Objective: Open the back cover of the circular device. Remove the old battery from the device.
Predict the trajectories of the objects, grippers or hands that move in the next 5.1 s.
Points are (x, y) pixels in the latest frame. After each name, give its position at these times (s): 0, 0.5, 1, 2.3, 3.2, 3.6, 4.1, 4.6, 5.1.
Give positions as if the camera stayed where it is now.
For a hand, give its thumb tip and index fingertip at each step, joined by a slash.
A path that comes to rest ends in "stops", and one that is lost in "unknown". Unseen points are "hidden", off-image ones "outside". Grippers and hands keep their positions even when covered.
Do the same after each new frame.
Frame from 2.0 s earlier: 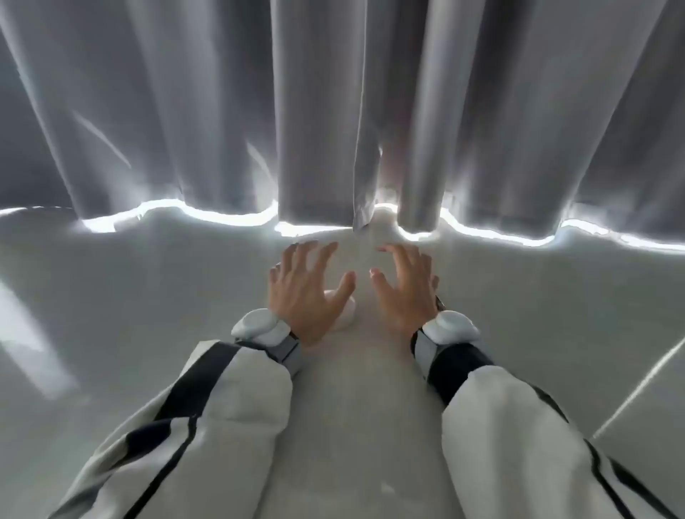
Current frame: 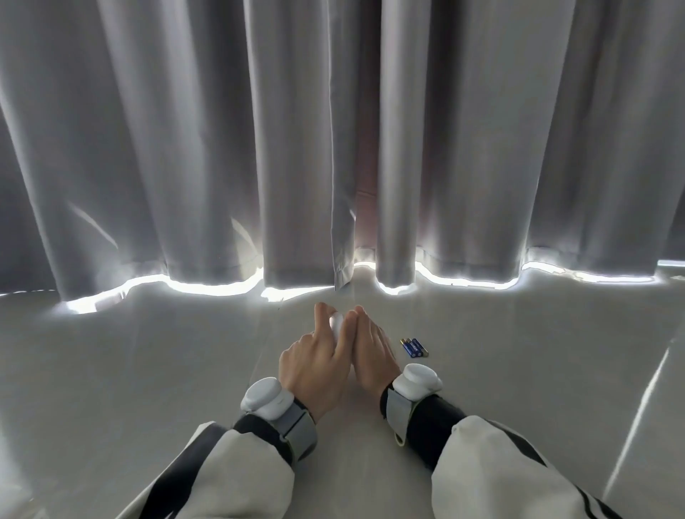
round white device body: (335, 324) (329, 331) hidden (301, 328) (311, 335) (299, 332) (292, 328) stops
silver and dark blue battery: hidden hidden hidden (315, 331) (319, 342) (311, 343) (310, 334) (320, 396) (323, 399)
silver and dark blue battery: hidden hidden hidden (296, 329) (303, 341) (293, 335) (287, 331) stops
silver and dark blue battery: hidden hidden hidden (303, 313) (313, 323) (299, 318) (293, 316) (285, 313) (288, 313)
left hand: (345, 332)/(347, 314) (345, 346)/(340, 319) (333, 304)/(340, 324) (297, 303)/(321, 321) (310, 303)/(336, 325) (295, 305)/(319, 331) (285, 303)/(305, 327) (275, 303)/(299, 317) (280, 302)/(303, 318)

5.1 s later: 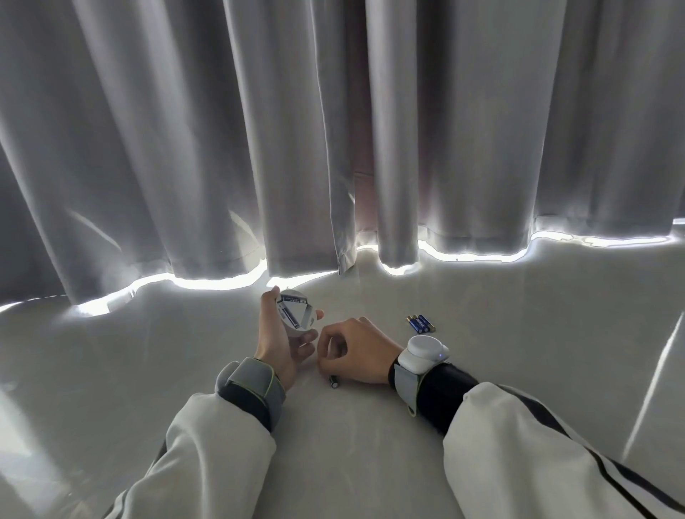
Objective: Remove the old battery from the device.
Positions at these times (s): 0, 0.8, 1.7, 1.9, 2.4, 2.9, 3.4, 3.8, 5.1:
round white device body: (295, 311) (322, 314) (319, 314) (315, 314) (298, 314) (300, 317) (301, 316) (315, 319) (321, 320)
silver and dark blue battery: (289, 316) (318, 308) (318, 312) (318, 313) (331, 336) (345, 350) (345, 359) (345, 369) (345, 369)
silver and dark blue battery: (292, 299) hidden hidden hidden (294, 300) (295, 304) (293, 304) (316, 304) (321, 305)
left hand: (283, 289)/(308, 303) (326, 285)/(336, 293) (324, 285)/(334, 292) (315, 278)/(331, 294) (285, 278)/(300, 290) (295, 281)/(307, 292) (289, 282)/(311, 294) (316, 288)/(326, 292) (318, 286)/(332, 295)
right hand: (323, 359)/(323, 358) (311, 313)/(325, 354) (314, 324)/(320, 333) (311, 328)/(315, 319) (329, 319)/(335, 323) (328, 350)/(346, 355) (324, 350)/(340, 353) (320, 305)/(322, 301) (314, 313)/(325, 298)

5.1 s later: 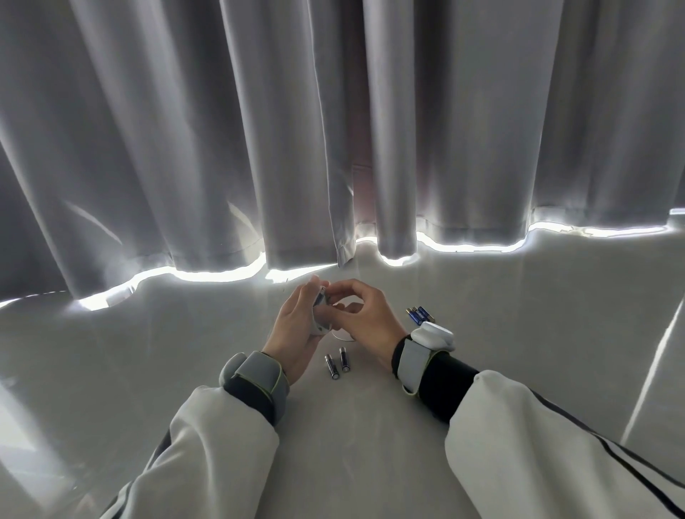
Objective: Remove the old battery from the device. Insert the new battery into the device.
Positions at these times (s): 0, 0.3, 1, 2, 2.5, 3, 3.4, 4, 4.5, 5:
silver and dark blue battery: (320, 296) (322, 297) (329, 300) (360, 358) stops
blue and gold battery: (414, 316) (414, 316) (414, 316) (414, 316) (414, 316) (415, 313) (346, 300) (316, 298) (312, 305) (299, 303)
left hand: (317, 277)/(332, 286) (318, 276)/(332, 286) (318, 277)/(332, 288) (319, 281)/(330, 290) (318, 280)/(330, 293) (319, 280)/(331, 292) (311, 282)/(332, 296) (315, 283)/(344, 293) (320, 283)/(343, 297) (305, 280)/(334, 293)
right hand: (313, 304)/(324, 290) (315, 302)/(331, 294) (319, 303)/(338, 294) (343, 339)/(350, 340) (403, 326)/(398, 295) (404, 325)/(409, 309) (332, 307)/(343, 290) (329, 290)/(322, 287) (323, 294)/(333, 290) (318, 302)/(314, 287)

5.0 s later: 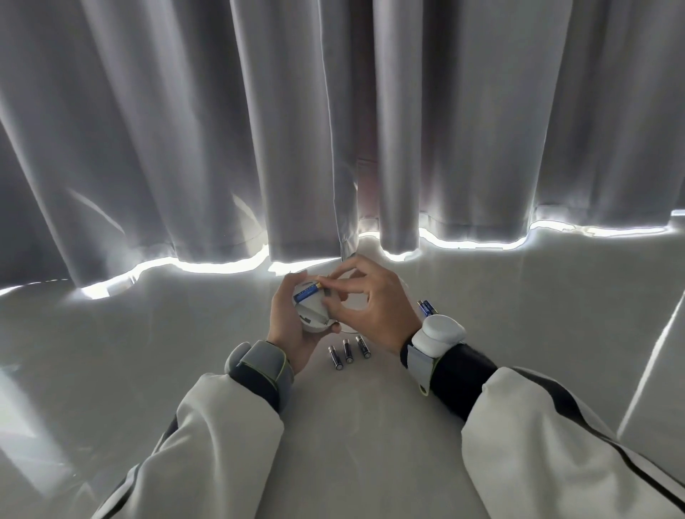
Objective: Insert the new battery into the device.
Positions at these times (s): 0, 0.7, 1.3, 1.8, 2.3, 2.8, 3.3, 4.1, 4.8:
blue and gold battery: (424, 309) (425, 307) (426, 306) (339, 282) (322, 307) (311, 310) (317, 311) (319, 315) (317, 309)
left hand: (310, 271)/(339, 284) (305, 268)/(332, 284) (308, 270)/(332, 283) (303, 271)/(337, 287) (318, 272)/(348, 298) (306, 275)/(342, 288) (308, 273)/(344, 284) (308, 274)/(347, 287) (303, 273)/(336, 285)
right hand: (323, 293)/(319, 279) (366, 292)/(341, 267) (425, 312)/(420, 297) (340, 296)/(340, 268) (323, 320)/(318, 292) (318, 311)/(302, 291) (321, 330)/(301, 293) (318, 331)/(302, 298) (332, 305)/(325, 269)

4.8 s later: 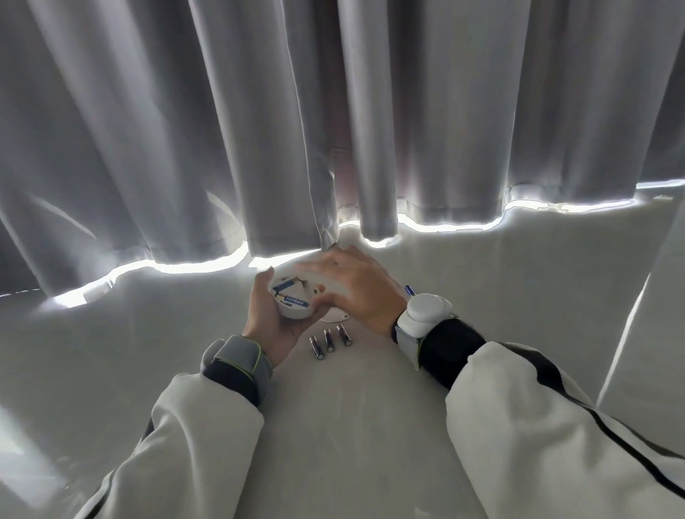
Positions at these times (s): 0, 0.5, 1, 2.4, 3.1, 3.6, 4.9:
round white device body: (294, 296) (296, 297) (300, 298) (295, 298) (297, 298) (297, 300) (321, 309)
blue and gold battery: (285, 285) (285, 285) (289, 286) (285, 284) (287, 284) (291, 286) (321, 298)
blue and gold battery: (293, 301) (294, 303) (297, 304) (294, 302) (295, 303) (299, 306) (311, 322)
blue and gold battery: (410, 291) hidden hidden (311, 290) (323, 265) (308, 294) (327, 309)
left hand: (279, 266)/(314, 275) (281, 265)/(312, 280) (285, 267)/(319, 284) (276, 268)/(311, 282) (276, 267)/(314, 284) (276, 268)/(307, 283) (328, 275)/(322, 279)
right hand: (309, 295)/(301, 260) (412, 291)/(404, 291) (381, 276)/(365, 277) (306, 296)/(313, 283) (323, 268)/(329, 261) (307, 302)/(315, 299) (311, 329)/(324, 295)

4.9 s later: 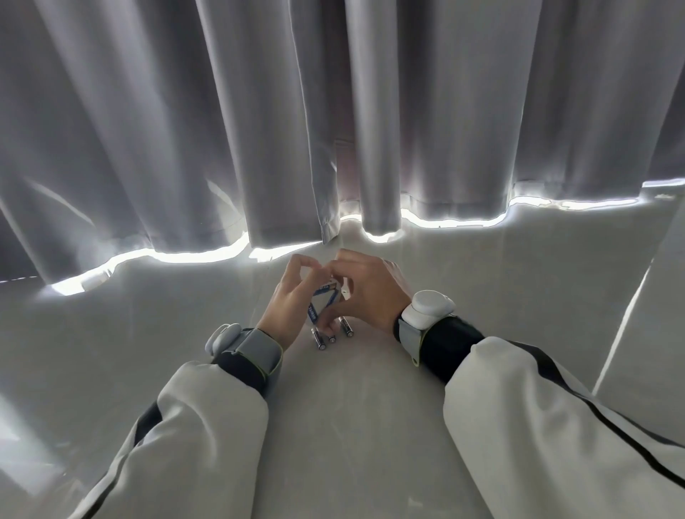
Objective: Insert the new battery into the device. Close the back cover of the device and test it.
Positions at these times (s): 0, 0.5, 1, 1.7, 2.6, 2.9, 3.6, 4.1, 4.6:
round white device body: (324, 301) (295, 289) (296, 289) (297, 291) (296, 284) (298, 286) (306, 288) stops
round white back cover: (338, 303) (338, 303) (349, 299) (345, 276) (323, 270) (315, 280) (312, 286) stops
blue and gold battery: (324, 289) (289, 274) (287, 275) (290, 275) (290, 271) (295, 273) hidden hidden hidden
blue and gold battery: (314, 314) (293, 298) (294, 298) (296, 300) (296, 294) (302, 296) hidden hidden hidden
blue and gold battery: (332, 300) (304, 285) (305, 285) (306, 286) (306, 279) hidden hidden hidden hidden
left hand: (332, 266)/(325, 270) (284, 260)/(295, 268) (283, 260)/(296, 269) (286, 259)/(301, 271) (283, 252)/(298, 264) (290, 251)/(305, 261) (300, 250)/(310, 262) (319, 251)/(312, 266) (319, 260)/(313, 267)
right hand: (314, 320)/(327, 287) (345, 298)/(339, 278) (342, 308)/(365, 295) (359, 279)/(343, 253) (314, 294)/(330, 235) (309, 305)/(322, 264) (304, 308)/(313, 281) (303, 311)/(314, 288) (302, 310)/(310, 276)

